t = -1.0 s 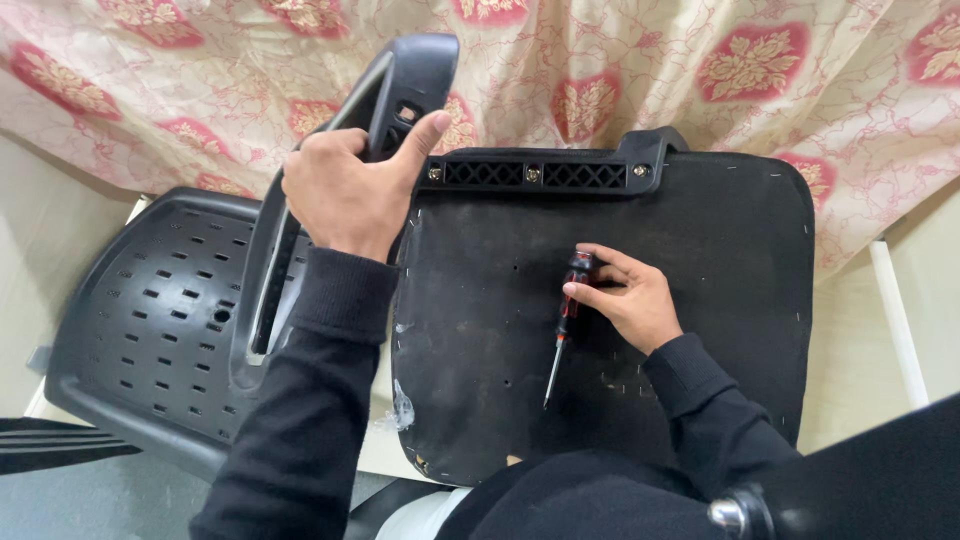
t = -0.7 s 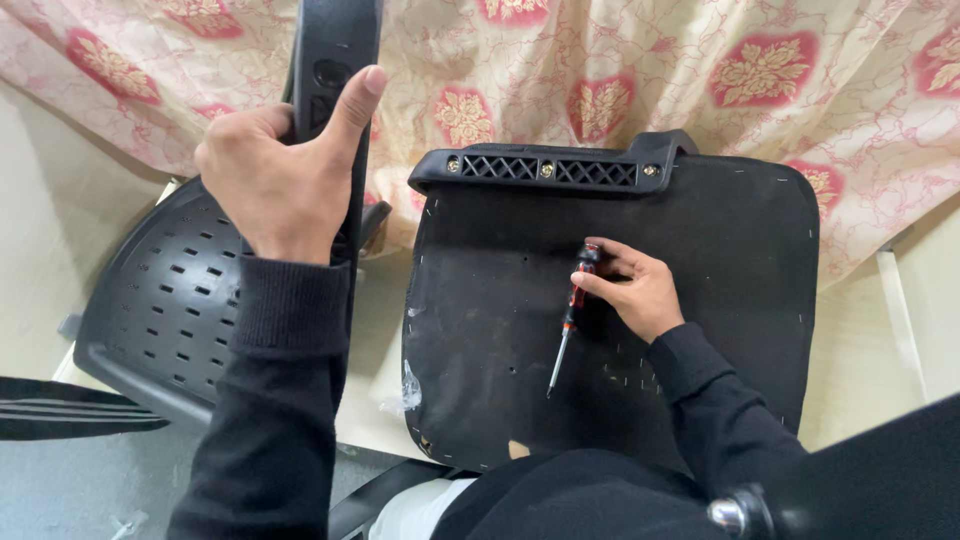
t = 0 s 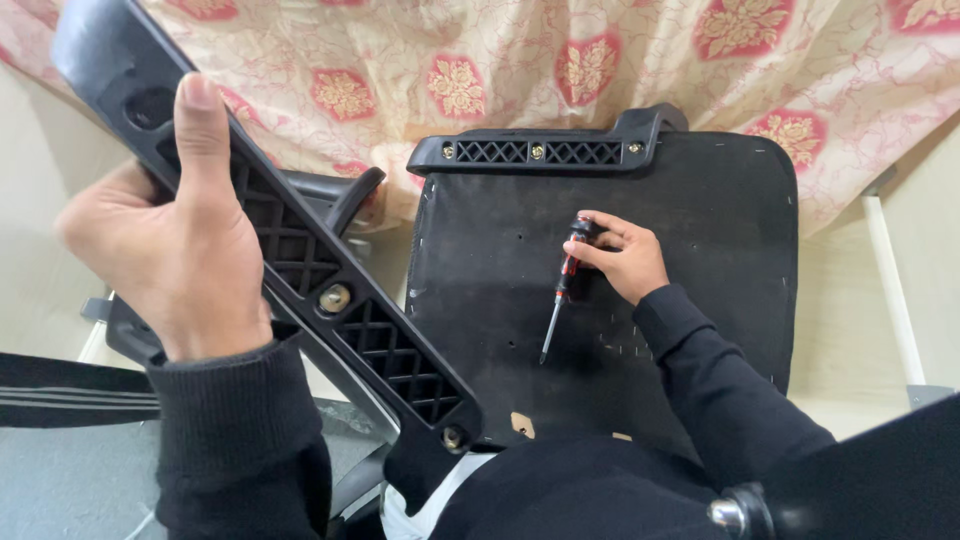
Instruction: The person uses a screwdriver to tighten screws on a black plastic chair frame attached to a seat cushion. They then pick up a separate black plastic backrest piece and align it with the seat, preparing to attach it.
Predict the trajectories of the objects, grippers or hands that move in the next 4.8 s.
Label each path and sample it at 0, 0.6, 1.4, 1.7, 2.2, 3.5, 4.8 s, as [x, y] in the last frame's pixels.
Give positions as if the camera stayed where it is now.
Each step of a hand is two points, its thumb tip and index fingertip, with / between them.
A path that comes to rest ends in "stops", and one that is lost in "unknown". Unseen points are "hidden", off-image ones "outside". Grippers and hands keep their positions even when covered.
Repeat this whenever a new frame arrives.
black plastic loop armrest with silver trim: [293, 262] [353, 304] [382, 314] [425, 325] [445, 303] [371, 363] [346, 157]
red and black screwdriver: [564, 279] [566, 277] [724, 257] [782, 232] [649, 166] [542, 104] [550, 104]
left hand: [200, 84]/[242, 172] [277, 183]/[304, 230] [317, 195]/[339, 219] [402, 202]/[405, 225] [437, 195]/[430, 226] [421, 323]/[389, 333] [430, 150]/[379, 119]
right hand: [572, 248]/[577, 217] [575, 244]/[580, 215] [690, 253]/[704, 234] [743, 236]/[778, 214] [623, 186]/[640, 143] [532, 163]/[545, 105] [540, 163]/[551, 108]

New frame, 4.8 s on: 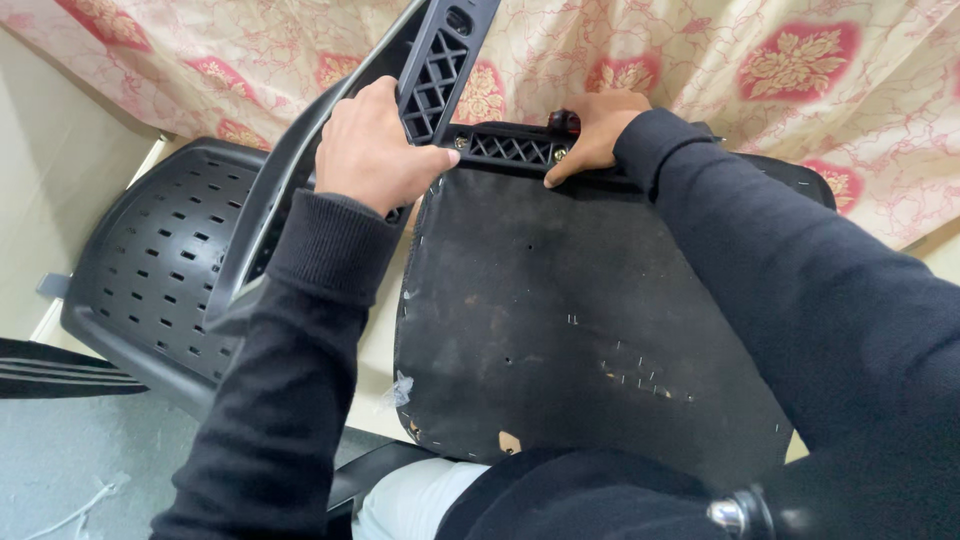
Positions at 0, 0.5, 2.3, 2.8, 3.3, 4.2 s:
black plastic loop armrest with silver trim: [353, 158] [358, 191] [210, 303] stops
red and black screwdriver: [567, 123] [567, 126] [591, 117] hidden hidden hidden
black seat cushion with attached armrest: [603, 312] [603, 312] [590, 322] [546, 339] [550, 304] [547, 302]
left hand: [441, 159]/[390, 121] [422, 200]/[386, 159] [401, 346]/[388, 374] [349, 275]/[326, 271] [373, 192]/[342, 183] [404, 328]/[383, 307]
right hand: [552, 183]/[567, 127] [553, 185]/[567, 127] [566, 178]/[609, 117] unknown

